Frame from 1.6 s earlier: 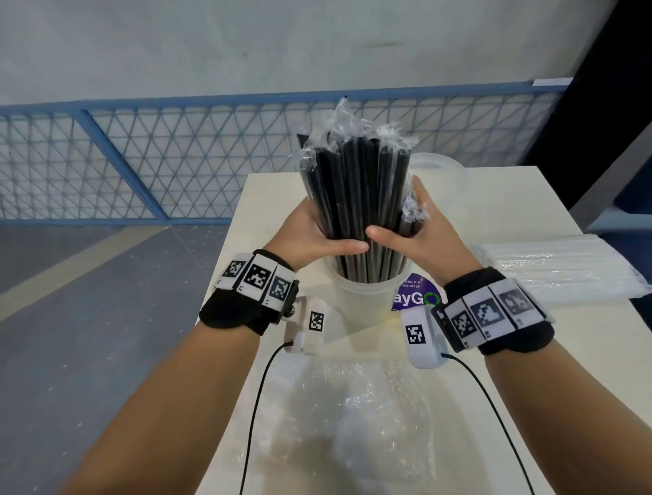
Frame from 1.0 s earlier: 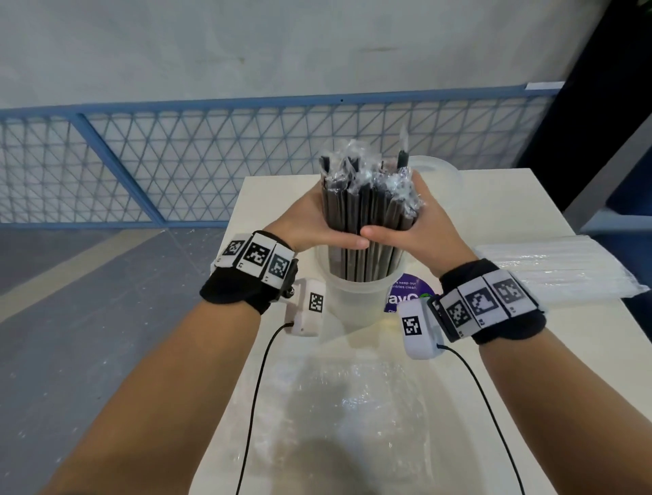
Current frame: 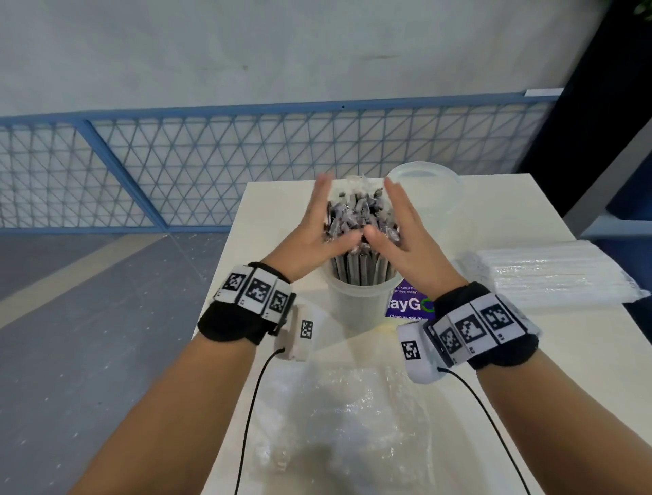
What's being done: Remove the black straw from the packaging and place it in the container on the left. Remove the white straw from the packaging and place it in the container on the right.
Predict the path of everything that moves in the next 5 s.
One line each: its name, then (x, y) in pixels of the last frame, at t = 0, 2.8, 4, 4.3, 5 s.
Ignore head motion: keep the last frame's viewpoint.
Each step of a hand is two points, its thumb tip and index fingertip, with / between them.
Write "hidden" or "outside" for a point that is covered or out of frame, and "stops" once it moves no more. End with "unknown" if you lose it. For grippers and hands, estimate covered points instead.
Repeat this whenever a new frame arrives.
clear plastic pack of white straws: (552, 274) (552, 274) (561, 280) (607, 286) (571, 354)
left hand: (362, 237)/(333, 179) outside/(434, 484) (499, 306)/(521, 263) (538, 315)/(536, 281) (601, 383)/(568, 332)
right hand: (359, 228)/(385, 180) (588, 317)/(573, 311) (650, 285)/(646, 278) outside (635, 322)/(616, 302)

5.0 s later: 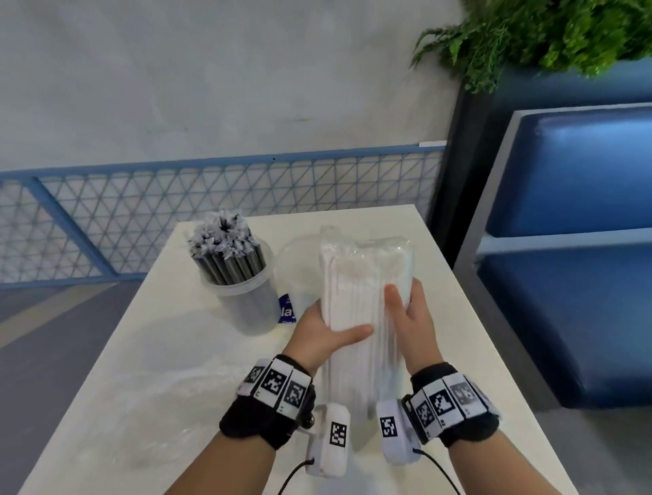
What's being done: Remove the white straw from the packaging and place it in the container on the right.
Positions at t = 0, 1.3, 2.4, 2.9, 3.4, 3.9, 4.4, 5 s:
clear plastic pack of white straws: (363, 316) (248, 336) stops
bunch of wrapped white straws: hidden hidden hidden hidden (209, 273) (209, 280) (174, 252) (217, 226)
left hand: (371, 330)/(356, 299) (249, 340)/(236, 312) (259, 343)/(249, 310) (263, 354)/(259, 310) (253, 350)/(251, 319) (259, 325)/(247, 292) (253, 319)/(243, 291) (252, 317)/(242, 291)
right hand: (389, 285)/(392, 276) (279, 265)/(290, 243) (256, 265)/(243, 264) (242, 328)/(247, 278) (239, 279)/(238, 247) (236, 281)/(249, 251) (248, 213)/(251, 205) (251, 222)/(264, 212)

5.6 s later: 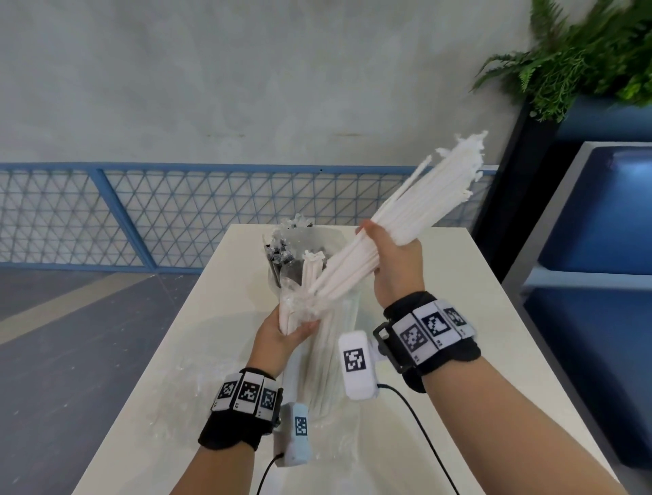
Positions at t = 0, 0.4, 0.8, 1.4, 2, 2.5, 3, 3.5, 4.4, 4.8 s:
bunch of wrapped white straws: (397, 219) (409, 246) (471, 216) (401, 274) stops
bunch of wrapped white straws: hidden hidden hidden hidden hidden hidden hidden (358, 293) (386, 261) (376, 265)
left hand: (317, 322)/(308, 302) (311, 320)/(304, 303) (312, 318)/(305, 300) (314, 320)/(306, 301) (331, 345)/(305, 293) (334, 344)/(311, 295) (333, 345)/(311, 295) (336, 344)/(313, 293) (338, 344)/(319, 296) (344, 343)/(322, 293)
right hand: (362, 226)/(363, 229) (393, 230)/(392, 231) (434, 212)/(439, 215) (385, 237)/(395, 226) (341, 299)/(345, 278) (329, 314)/(343, 274) (323, 321)/(337, 299) (345, 279)/(350, 272) (378, 230)/(385, 233) (342, 281)/(358, 265)

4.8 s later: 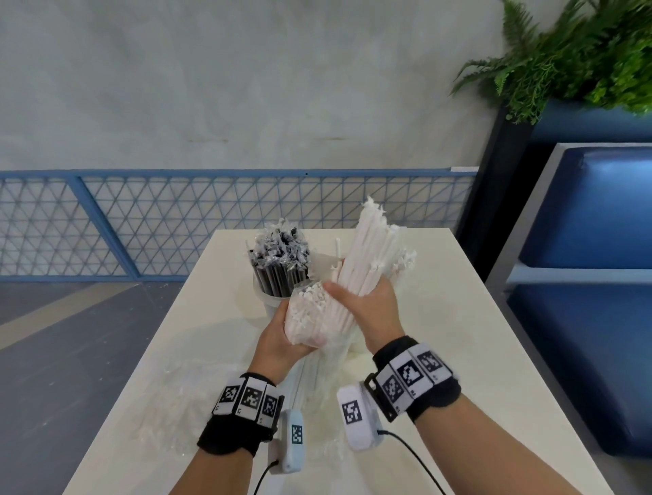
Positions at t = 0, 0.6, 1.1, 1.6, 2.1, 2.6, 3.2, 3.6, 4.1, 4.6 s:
clear plastic pack of white straws: (314, 349) (306, 346) (306, 350) (309, 351) (304, 342) stops
bunch of wrapped white straws: (359, 267) (400, 234) (379, 252) (369, 243) (441, 217) (451, 179) (464, 180) (395, 232) (432, 199) (493, 189)
left hand: (329, 346)/(307, 297) (313, 343)/(292, 297) (317, 347)/(295, 300) (322, 345)/(300, 301) (304, 333)/(279, 293) (307, 329)/(286, 294) (303, 325)/(279, 290) stops
right hand: (325, 284)/(341, 268) (371, 224)/(376, 223) (335, 272)/(342, 261) (330, 268)/(342, 262) (400, 218)/(402, 220) (398, 200)/(401, 208) (417, 192)/(424, 193) (355, 244)/(359, 241) (390, 207)/(405, 198) (449, 192)/(478, 188)

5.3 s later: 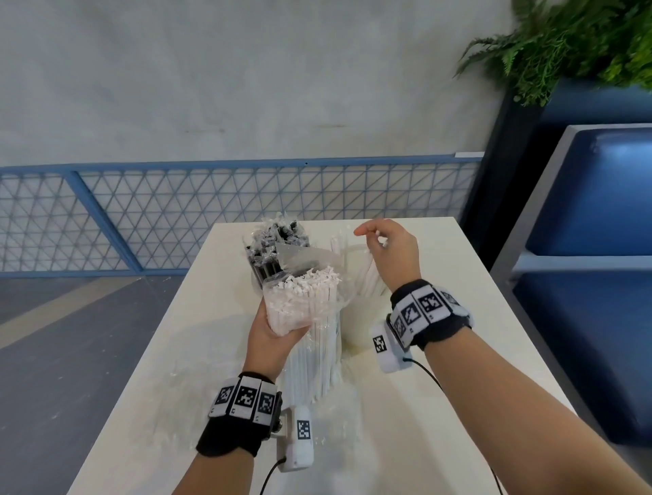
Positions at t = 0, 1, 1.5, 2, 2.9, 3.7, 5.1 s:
clear plastic pack of white straws: (310, 335) (310, 337) (308, 345) (311, 346) (314, 349) (318, 353) (318, 347)
bunch of wrapped white straws: hidden hidden (323, 310) (336, 290) (394, 265) (389, 274) (391, 249)
left hand: (313, 325)/(291, 288) (314, 327)/(292, 293) (316, 337)/(294, 298) (315, 333)/(293, 296) (318, 336)/(294, 296) (325, 338)/(303, 296) (316, 328)/(298, 299)
right hand: (369, 230)/(361, 225) (332, 274)/(328, 260) (304, 318)/(309, 289) (334, 259)/(346, 245) (405, 211)/(409, 215) (381, 238)/(387, 236) (365, 244)/(381, 232)

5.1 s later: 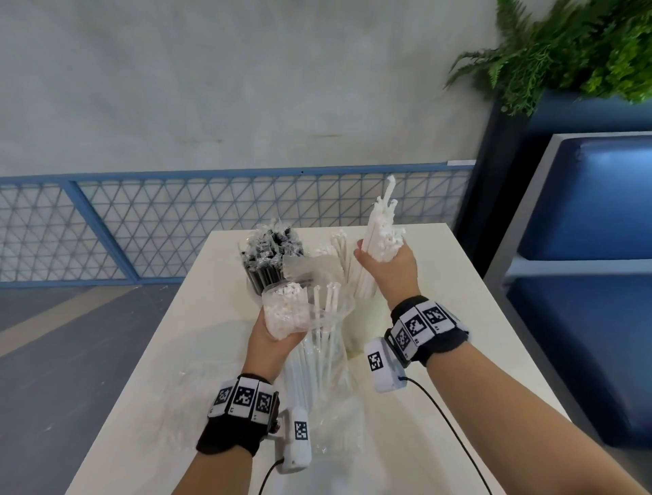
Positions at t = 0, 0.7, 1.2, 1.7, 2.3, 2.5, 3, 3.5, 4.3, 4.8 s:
clear plastic pack of white straws: (311, 349) (312, 347) (310, 350) (306, 351) (312, 354) (312, 354) (311, 360) stops
bunch of wrapped white straws: (375, 250) (356, 266) (357, 270) (357, 270) (357, 270) (357, 270) (357, 270) (357, 270) hidden hidden
bunch of wrapped white straws: hidden hidden hidden hidden (320, 323) (331, 325) (336, 318) (324, 333) (372, 274) (423, 236)
left hand: (309, 330)/(292, 302) (315, 332)/(294, 302) (310, 336)/(295, 299) (316, 347)/(293, 295) (322, 357)/(311, 320) (314, 344)/(308, 319) (313, 344)/(311, 327) (313, 343)/(308, 329) (305, 334)/(301, 321) (295, 329)/(289, 318)
right hand: (356, 248)/(371, 237) (356, 248)/(360, 233) (317, 311)/(324, 279) (298, 329)/(302, 293) (301, 328)/(302, 315) (316, 304)/(316, 299) (321, 276)/(330, 276) (309, 305)/(318, 292) (408, 219)/(414, 214) (474, 178)/(492, 166)

